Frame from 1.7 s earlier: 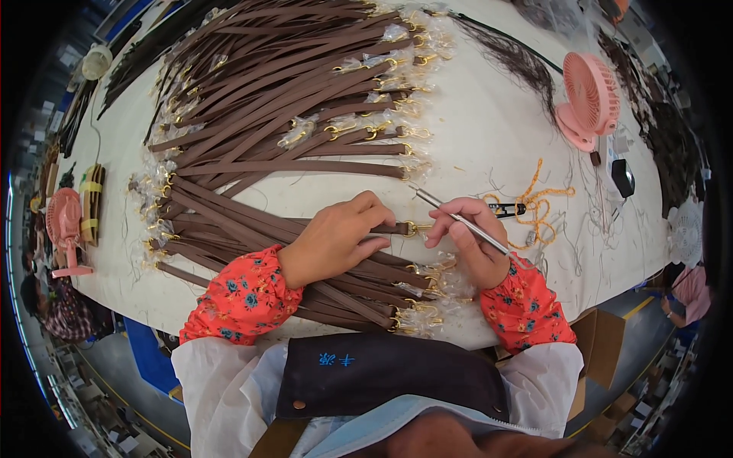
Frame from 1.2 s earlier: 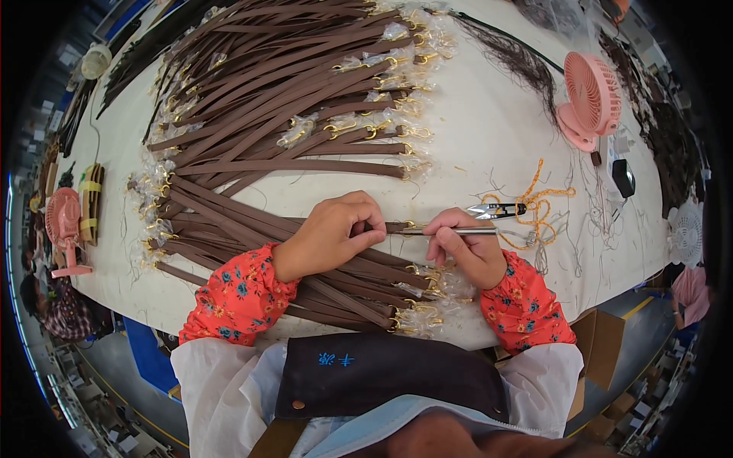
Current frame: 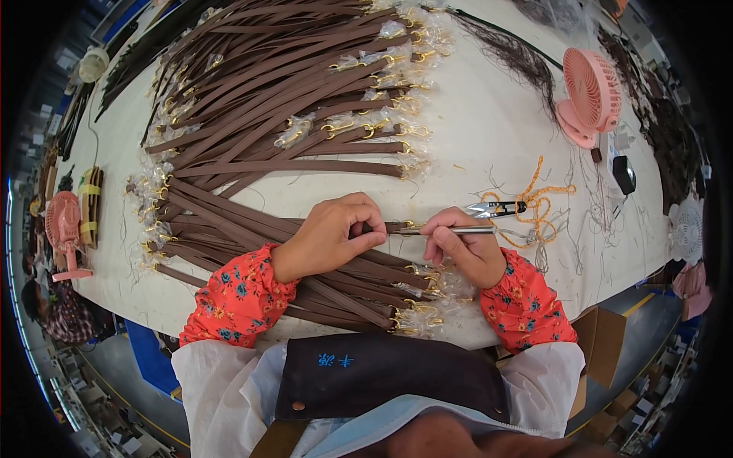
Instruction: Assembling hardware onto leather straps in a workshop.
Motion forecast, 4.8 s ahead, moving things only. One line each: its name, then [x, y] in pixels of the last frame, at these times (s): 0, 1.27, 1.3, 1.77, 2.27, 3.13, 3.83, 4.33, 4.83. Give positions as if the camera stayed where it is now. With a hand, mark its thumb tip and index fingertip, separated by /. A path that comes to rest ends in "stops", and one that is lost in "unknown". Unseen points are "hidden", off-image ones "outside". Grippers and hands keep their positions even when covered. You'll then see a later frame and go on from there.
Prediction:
corded silver pen-shaped heating tool: [450, 230] [465, 220] [464, 220] [456, 228] [449, 232] hidden [454, 224] stops
right hand: [438, 234]/[423, 231] [458, 221]/[444, 213] [458, 221]/[443, 212] [448, 228]/[433, 225] [437, 235]/[419, 234] unknown

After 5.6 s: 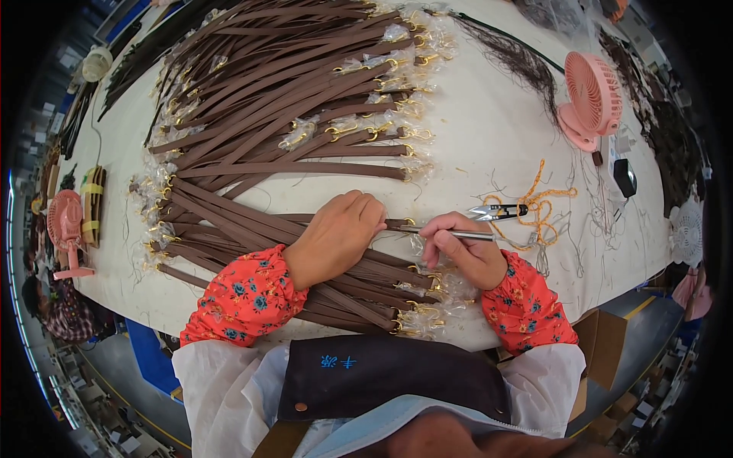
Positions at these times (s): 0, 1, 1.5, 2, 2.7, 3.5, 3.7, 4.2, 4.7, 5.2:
corded silver pen-shaped heating tool: hidden [449, 229] [449, 229] [452, 227] [458, 223] [451, 217] [459, 210] [477, 206] [462, 221] hidden
brown leather strap with gold clasps: [292, 166] [292, 166] [292, 166] [292, 166] [292, 166] [294, 203] stops

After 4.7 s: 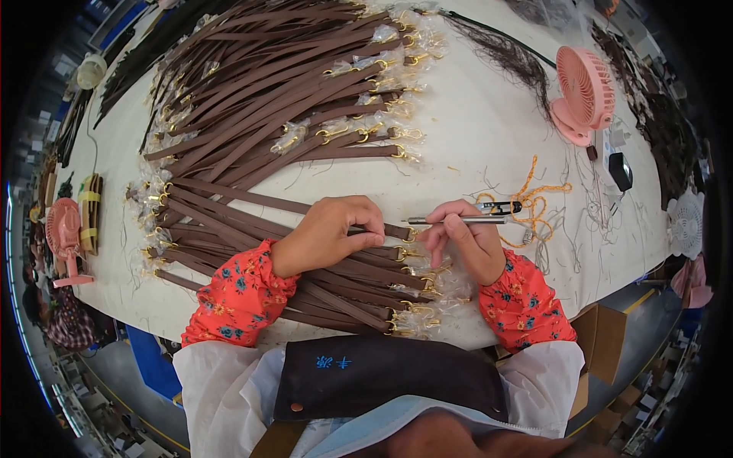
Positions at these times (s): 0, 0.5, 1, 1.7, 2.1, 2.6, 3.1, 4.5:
left hand: [377, 241]/[376, 234] [381, 246]/[378, 240] [382, 246]/[378, 241] [382, 248]/[378, 242] [381, 260]/[378, 252] [380, 257]/[378, 250] [381, 259]/[378, 251] [372, 235]/[373, 223]

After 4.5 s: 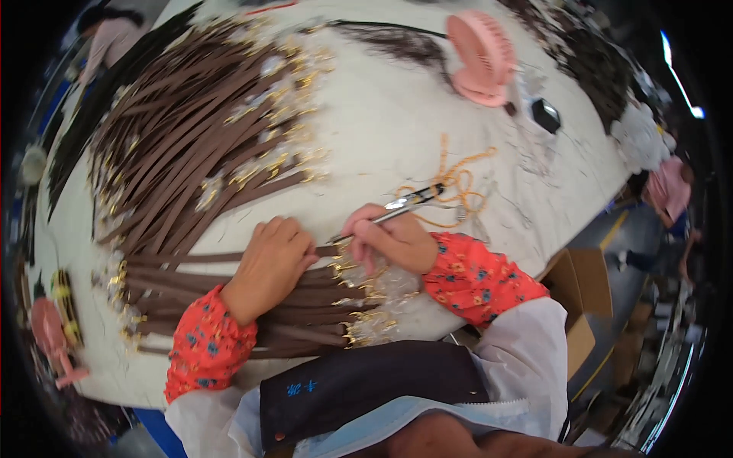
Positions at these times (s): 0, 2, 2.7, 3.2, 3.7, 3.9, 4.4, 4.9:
corded silver pen-shaped heating tool: [372, 222] [375, 227] [377, 225] [353, 257] [351, 255] [353, 249] [348, 234] [354, 233]
right hand: [358, 224]/[347, 235] [367, 226]/[353, 235] [371, 224]/[355, 232] [348, 268]/[326, 258] [344, 266]/[322, 255] [348, 263]/[326, 253] [347, 253]/[330, 243] [346, 250]/[335, 241]

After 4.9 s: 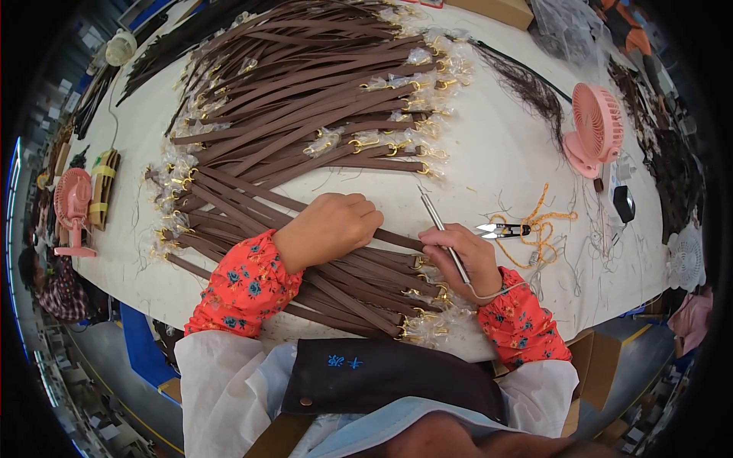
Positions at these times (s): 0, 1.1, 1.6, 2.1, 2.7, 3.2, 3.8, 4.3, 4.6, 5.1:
corded silver pen-shaped heating tool: [446, 237] [461, 226] [456, 236] [484, 215] [491, 217] [481, 225] [471, 235] stops
brown leather strap with gold clasps: [304, 208] [297, 202] [299, 204] [316, 202] [319, 207] stops
left hand: [365, 232]/[363, 227] [402, 236]/[406, 221] [406, 242]/[405, 228] [408, 250]/[413, 226] [417, 240]/[418, 231] [406, 228]/[405, 227] [407, 233]/[402, 233] [404, 236]/[399, 237] [404, 236]/[399, 237] [407, 234]/[408, 227]
right hand: [430, 249]/[428, 236] [442, 242]/[443, 227] [445, 247]/[444, 238] [486, 220]/[468, 190] [497, 215]/[471, 201] [486, 218]/[463, 220] [464, 228]/[447, 236] stops

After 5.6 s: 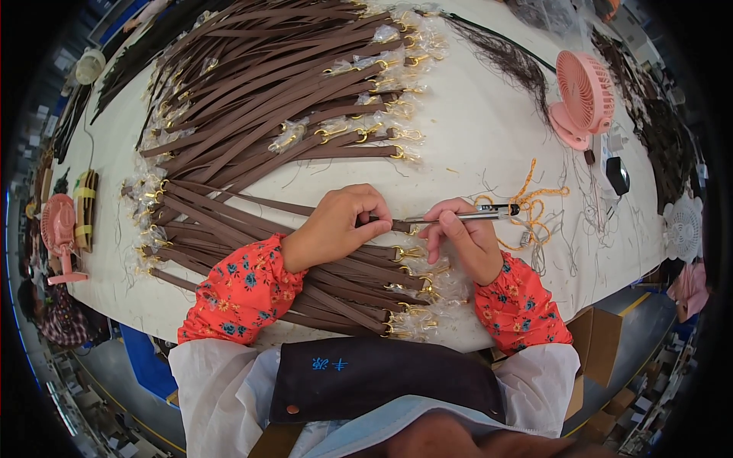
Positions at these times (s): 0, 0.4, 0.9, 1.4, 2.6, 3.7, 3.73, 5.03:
corded silver pen-shaped heating tool: [452, 218] [453, 218] [456, 222] [436, 240] [444, 210] [453, 206] [453, 206] [468, 204]
brown leather strap with gold clasps: [289, 207] [290, 207] [288, 205] [278, 219] stops
brown leather strap with gold clasps: [289, 158] [289, 158] [289, 158] [289, 158] [286, 181] [295, 185] stops
left hand: [385, 226]/[382, 223] [386, 227]/[382, 224] [371, 199]/[372, 197] [353, 188]/[359, 152] [362, 189]/[352, 186] [396, 222]/[388, 204] [395, 222]/[388, 205] [396, 220]/[392, 213]
right hand: [445, 215]/[427, 219] [445, 215]/[427, 219] [446, 219]/[433, 219] [425, 253]/[415, 249] [428, 224]/[424, 214] [436, 216]/[430, 193] [437, 216]/[430, 192] [462, 205]/[447, 183]

